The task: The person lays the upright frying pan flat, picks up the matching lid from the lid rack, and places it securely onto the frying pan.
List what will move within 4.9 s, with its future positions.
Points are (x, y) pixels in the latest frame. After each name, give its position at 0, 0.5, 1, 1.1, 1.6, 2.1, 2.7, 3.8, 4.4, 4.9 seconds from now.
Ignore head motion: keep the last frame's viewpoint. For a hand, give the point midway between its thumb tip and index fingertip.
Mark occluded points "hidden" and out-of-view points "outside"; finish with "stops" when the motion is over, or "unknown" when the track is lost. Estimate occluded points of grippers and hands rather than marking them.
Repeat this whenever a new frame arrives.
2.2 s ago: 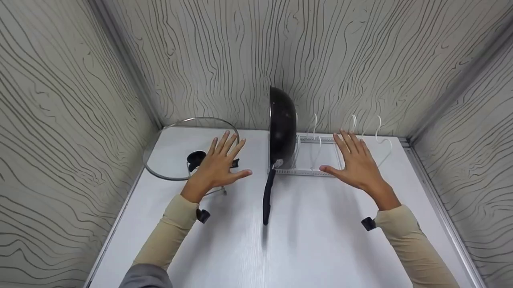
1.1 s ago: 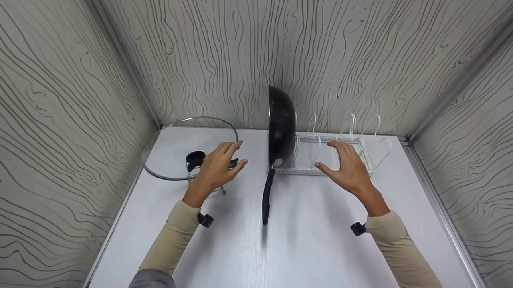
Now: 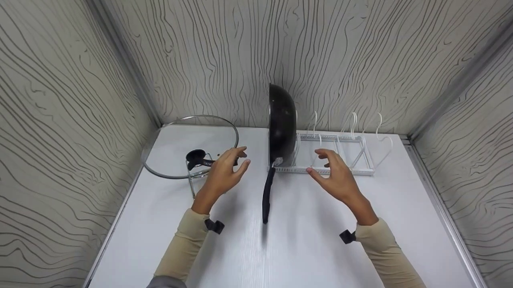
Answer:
left hand: (254, 162) (256, 165) (260, 167) (261, 168) (264, 173) (269, 179) (274, 182) (281, 186) stops
right hand: (317, 168) (314, 172) (307, 176) (305, 177) (298, 181) (290, 188) (282, 193) (271, 201) (269, 205) (264, 205)

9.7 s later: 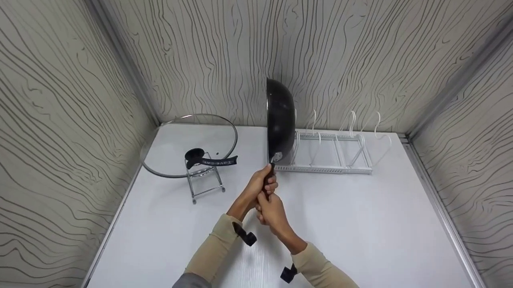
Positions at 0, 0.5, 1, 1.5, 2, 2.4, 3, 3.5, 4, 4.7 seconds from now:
black frying pan: (281, 122) (280, 120) (282, 115) (284, 110) (287, 105) (288, 103) (289, 99) (290, 96) (291, 94) (292, 91)
left hand: (279, 177) (278, 176) (279, 173) (280, 171) (282, 169) (282, 169) (284, 167) stops

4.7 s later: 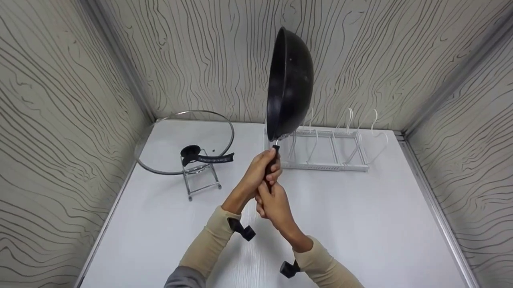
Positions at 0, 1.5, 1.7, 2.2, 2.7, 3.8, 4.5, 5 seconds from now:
black frying pan: (289, 87) (285, 89) (283, 90) (281, 92) (281, 97) (282, 101) (285, 103) (285, 109)
left hand: (283, 162) (288, 162) (288, 161) (286, 164) (287, 166) (287, 168) (282, 170) (278, 174)
right hand: (265, 195) (270, 198) (272, 198) (269, 199) (265, 202) (261, 206) (278, 187) (314, 158)

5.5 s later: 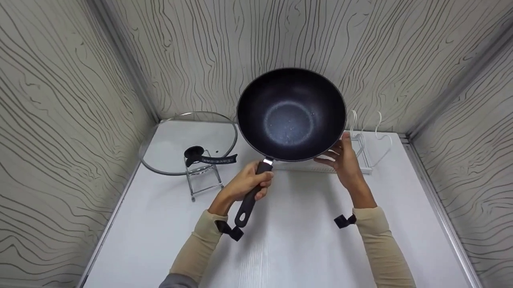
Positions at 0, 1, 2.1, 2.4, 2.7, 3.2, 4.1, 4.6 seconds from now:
black frying pan: (291, 117) (296, 128) (301, 132) (301, 134) (302, 134) (303, 135) (300, 137) (298, 140)
left hand: (278, 181) (273, 191) (272, 192) (271, 193) (272, 192) (267, 191) (258, 186) (254, 189)
right hand: (339, 142) (349, 123) (348, 134) (350, 136) (352, 138) (353, 142) (350, 146) (349, 143)

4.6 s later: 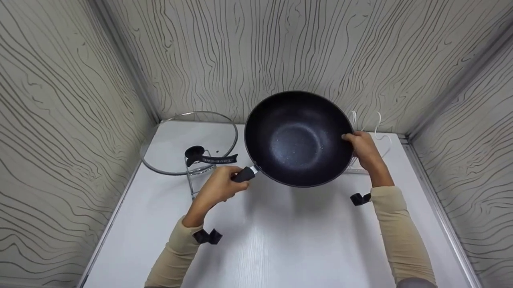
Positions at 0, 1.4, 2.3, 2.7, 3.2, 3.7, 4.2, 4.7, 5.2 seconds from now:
black frying pan: (298, 140) (298, 155) (294, 169) (292, 173) (288, 179) (287, 186) (285, 192) (284, 196) (283, 199)
left hand: (254, 189) (237, 190) (231, 197) (229, 200) (228, 203) (227, 207) (226, 212) stops
right hand: (348, 143) (350, 163) (346, 180) (343, 185) (339, 193) (336, 202) (333, 209) (331, 214) (330, 217)

